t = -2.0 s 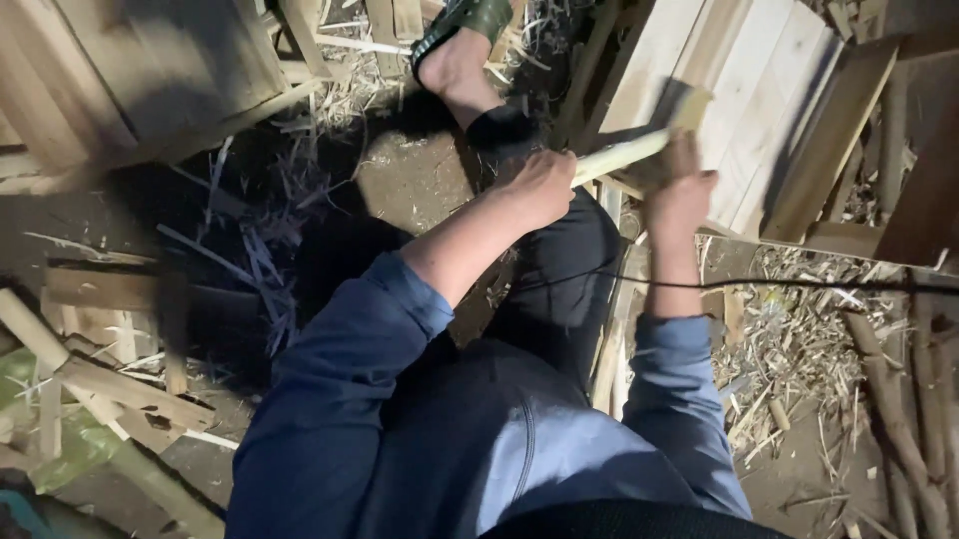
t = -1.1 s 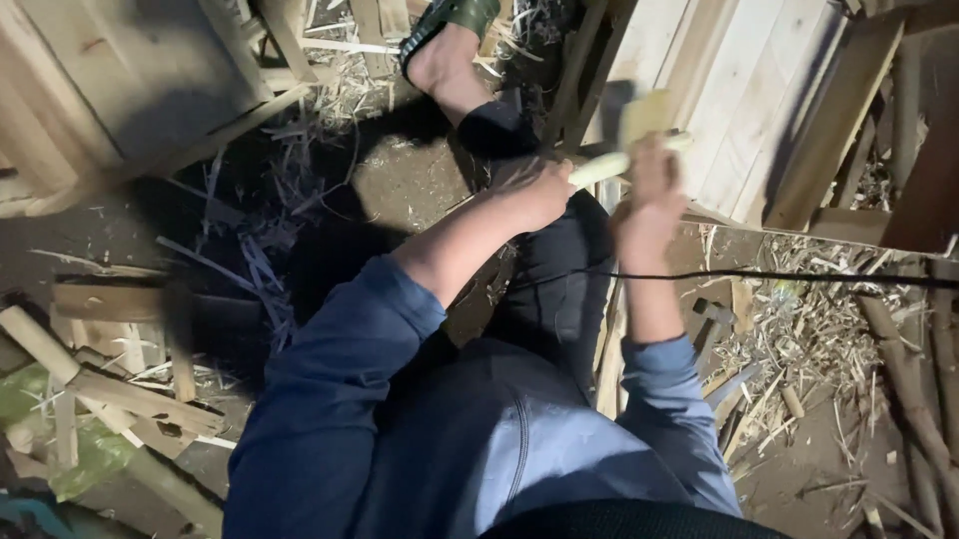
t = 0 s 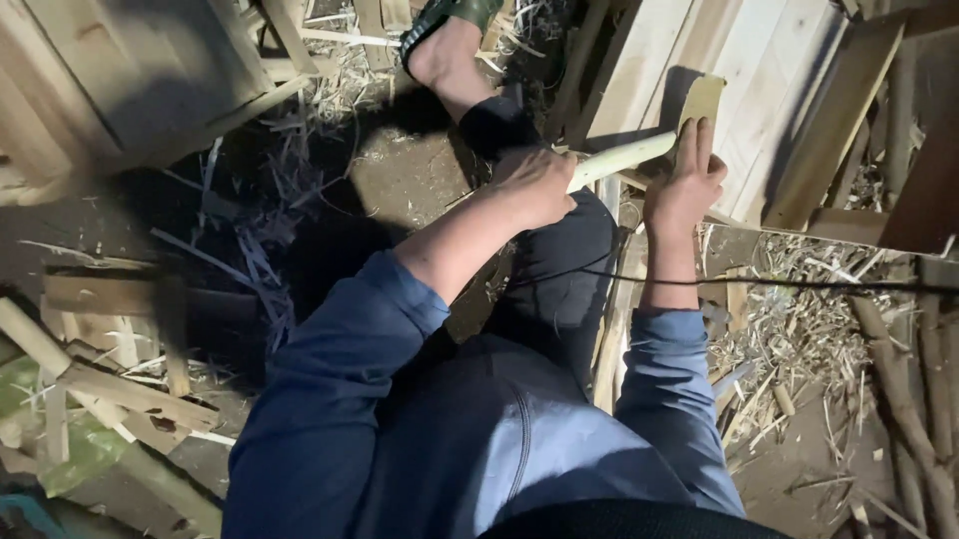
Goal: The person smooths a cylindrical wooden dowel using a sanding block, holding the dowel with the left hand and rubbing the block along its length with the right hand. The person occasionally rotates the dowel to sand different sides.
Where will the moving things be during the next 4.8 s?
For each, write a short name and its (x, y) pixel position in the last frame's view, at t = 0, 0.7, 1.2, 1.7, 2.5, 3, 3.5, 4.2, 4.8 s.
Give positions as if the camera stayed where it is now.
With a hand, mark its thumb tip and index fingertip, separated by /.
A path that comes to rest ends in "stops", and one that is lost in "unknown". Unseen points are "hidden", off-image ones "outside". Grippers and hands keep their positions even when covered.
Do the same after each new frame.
pale wooden dowel: (605, 163) (592, 167) (602, 159) (602, 156) (590, 156) (621, 146) (576, 163) (597, 164) (594, 160)
folded sandpaper piece: (700, 109) (620, 149) (639, 129) (656, 132) (609, 127) (594, 133) (605, 136) (688, 118) (678, 129)
left hand: (571, 193)/(565, 172) (576, 193)/(573, 158) (567, 188)/(567, 160) (567, 190)/(561, 162) (561, 184)/(549, 173) (557, 187)/(549, 167) (554, 194)/(553, 164) (542, 196)/(551, 161) (549, 187)/(542, 152)
right hand: (669, 176)/(691, 123) (607, 223)/(606, 164) (620, 201)/(626, 144) (618, 201)/(643, 146) (613, 199)/(604, 143) (592, 206)/(585, 153) (596, 205)/(594, 154) (672, 167)/(678, 125) (672, 200)/(672, 144)

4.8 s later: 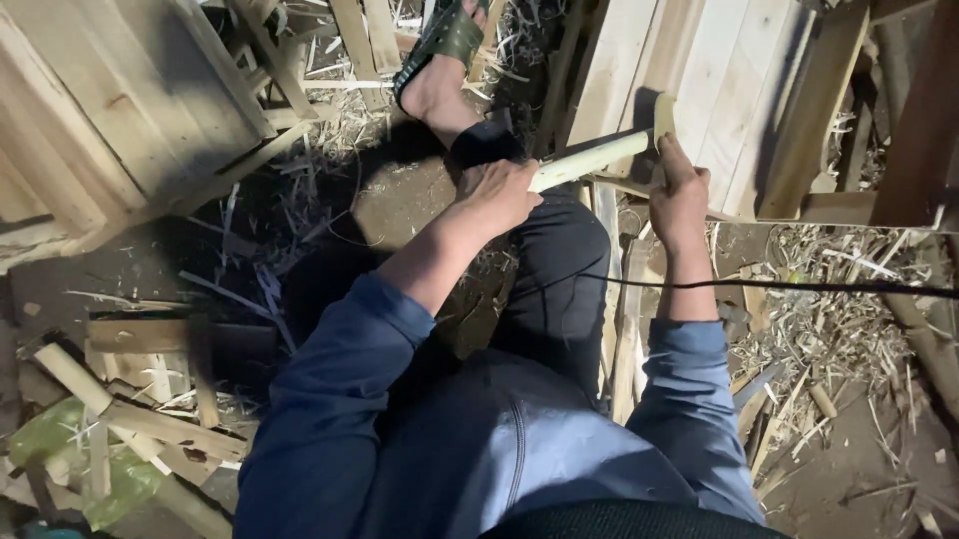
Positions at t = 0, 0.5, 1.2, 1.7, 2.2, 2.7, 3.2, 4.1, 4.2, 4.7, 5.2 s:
pale wooden dowel: (578, 163) (571, 162) (572, 158) (561, 192) (490, 223) (497, 227) (529, 232) (465, 224) (464, 223) (469, 217) (565, 210)
folded sandpaper piece: (664, 123) (651, 90) (697, 169) (691, 208) (695, 232) (678, 288) (650, 299) (696, 214) (696, 212) (707, 233) (700, 274)
small wooden chair with a dark back slat: (731, 93) (731, 93) (731, 93) (731, 93) (731, 93) (731, 93) (731, 93) (685, 185) (682, 184) (727, 183) (754, 176)
left hand: (537, 195)/(528, 162) (517, 185)/(526, 155) (527, 200)/(524, 168) (539, 254)/(516, 226) (483, 285)/(481, 280) (496, 290)/(494, 284) (519, 290)/(523, 284) (469, 289)/(477, 280) (469, 285)/(474, 276) (470, 279)/(470, 269) (542, 269)/(521, 255)
right hand: (667, 192)/(660, 137) (651, 143)/(646, 105) (673, 235)/(699, 175) (687, 225)/(700, 179) (704, 228)/(715, 219) (687, 295)/(684, 276) (662, 299)/(665, 296) (689, 219)/(690, 208) (691, 217)/(689, 210) (703, 236)/(700, 231) (698, 282)/(695, 278)

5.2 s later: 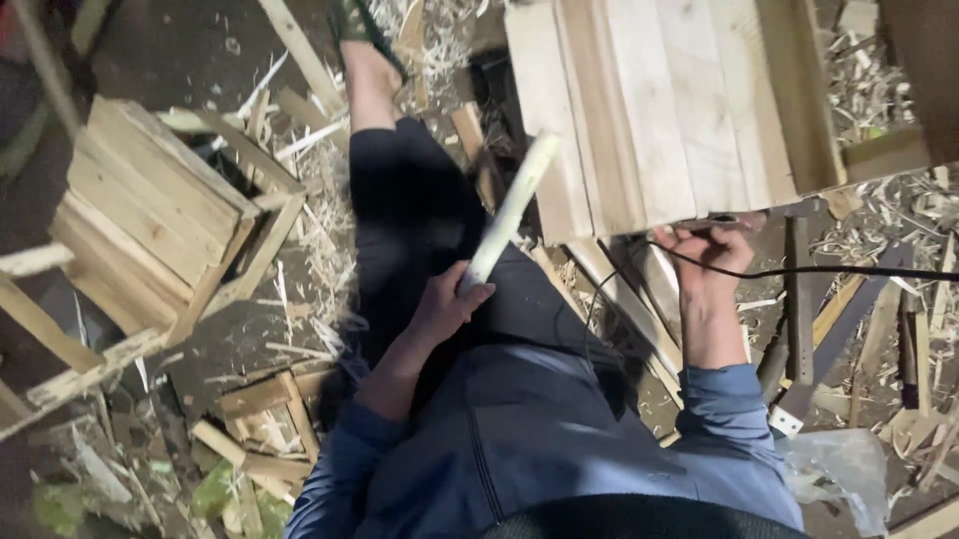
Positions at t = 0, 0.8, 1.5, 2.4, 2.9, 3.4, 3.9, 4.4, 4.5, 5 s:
pale wooden dowel: (508, 217) (532, 162) (544, 194) (552, 183) (579, 183) (603, 178) (587, 177) (587, 201) (596, 195) (591, 192)
folded sandpaper piece: (719, 223) (693, 240) (697, 258) (687, 277) (715, 282) (746, 158) (700, 95) (645, 138) (589, 197) (665, 102)
small wooden chair with a dark back slat: (697, 108) (714, 165) (676, 157) (696, 170) (705, 126) stops
left hand: (493, 289)/(482, 274) (532, 232)/(518, 195) (545, 251)/(531, 211) (535, 265)/(521, 238) (541, 242)/(525, 224) (562, 240)/(551, 212) (557, 228)/(553, 197) (565, 248)/(559, 215) stops
right hand: (716, 235)/(717, 229) (691, 252)/(697, 262) (699, 271)/(703, 270) (683, 282)/(681, 274) (724, 284)/(730, 292) (734, 165)/(850, 107) (699, 124)/(710, 114) (663, 166)/(644, 122) (605, 216)/(580, 188) (689, 131)/(669, 86)

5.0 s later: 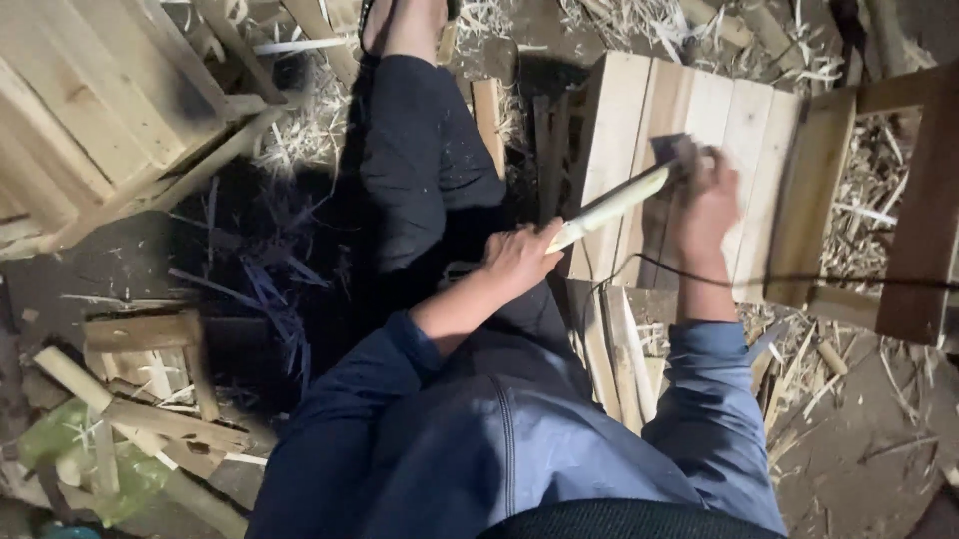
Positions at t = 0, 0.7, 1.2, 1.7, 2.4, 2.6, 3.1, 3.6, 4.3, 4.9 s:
pale wooden dowel: (599, 213) (592, 213) (606, 214) (601, 226) (591, 230) (591, 232) (594, 221) (588, 232) stops
folded sandpaper piece: (682, 157) (673, 137) (720, 171) (646, 198) (677, 181) (666, 162) (669, 163) (674, 164) stops
left hand: (557, 256)/(558, 222) (560, 253)/(558, 221) (542, 259)/(537, 243) (555, 270)/(541, 246) (555, 272)/(539, 250) (557, 270)/(539, 257) (569, 261)/(548, 239) (561, 268)/(545, 249) (555, 267)/(534, 251) (543, 261)/(531, 245)
right hand: (692, 187)/(691, 145) (679, 163)/(680, 123) (720, 182)/(731, 161) (655, 213)/(648, 195) (682, 210)/(684, 172) (673, 196)/(676, 152) (677, 201)/(679, 159) (653, 201)/(682, 166) (674, 206)/(683, 160) (676, 164)/(653, 163)

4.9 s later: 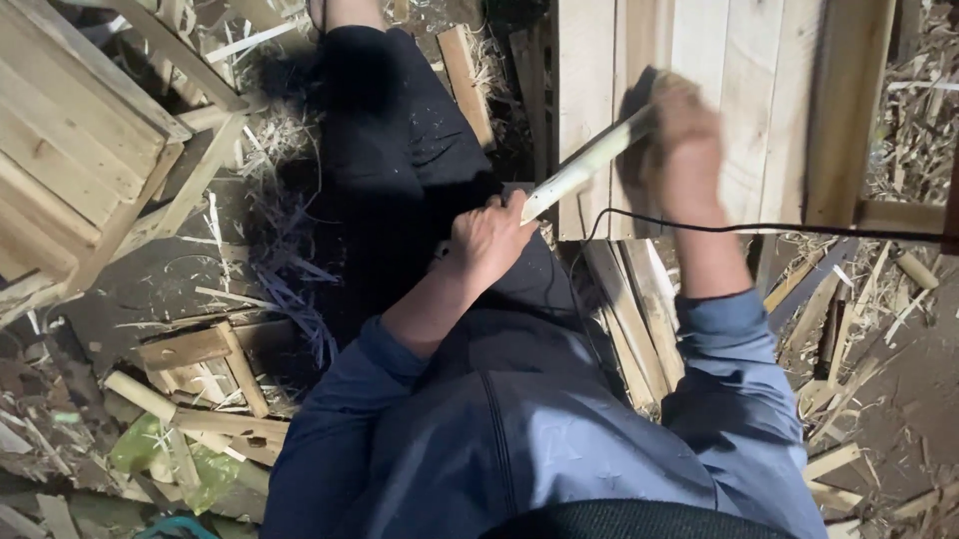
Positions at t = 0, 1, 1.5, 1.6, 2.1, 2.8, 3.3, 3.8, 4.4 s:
pale wooden dowel: (575, 174) (587, 155) (586, 161) (579, 162) (574, 170) (579, 158) (562, 184) (574, 160) (571, 149)
folded sandpaper piece: (671, 93) (703, 76) (681, 81) (672, 82) (688, 80) (579, 159) (671, 91) (681, 81) (681, 60)
left hand: (528, 218)/(509, 205) (543, 217)/(522, 202) (537, 212)/(528, 179) (542, 210)/(528, 172) (541, 208)/(536, 175) (536, 219)/(529, 192) (537, 232)/(527, 197) (529, 212)/(533, 188) (529, 201)/(535, 187)
right hand: (665, 90)/(639, 88) (684, 118)/(701, 66) (669, 117)/(690, 64) (656, 121)/(671, 64) (675, 119)/(688, 69) (559, 168)/(575, 160) (640, 142)/(666, 81) (656, 126)/(670, 80) (661, 94)/(678, 46)

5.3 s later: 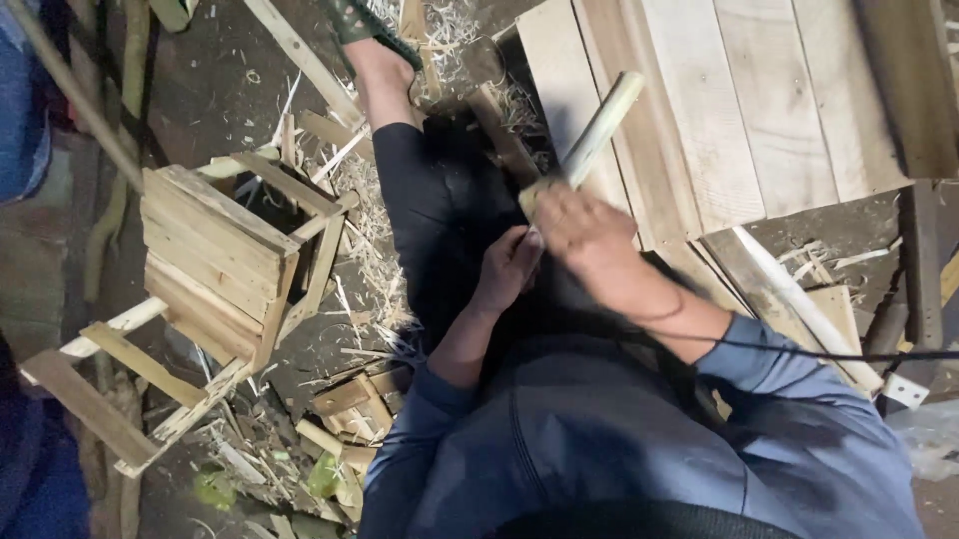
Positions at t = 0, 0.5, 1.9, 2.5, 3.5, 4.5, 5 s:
pale wooden dowel: (577, 162) (553, 191) (470, 172) (488, 169) (477, 149) (431, 134) (541, 148)
folded sandpaper piece: (542, 198) (607, 96) (621, 27) (630, 12) outside outside (666, 34)
left hand: (534, 238)/(543, 244) (522, 230)/(539, 246) (475, 222)/(493, 216) (490, 215)/(504, 207) (481, 203)/(493, 201) (444, 204)/(459, 200) (521, 213)/(526, 191)
right hand: (550, 235)/(534, 202) (605, 129)/(591, 109) (634, 58)/(601, 22) (635, 38)/outside (627, 21)/outside outside (673, 42)/outside

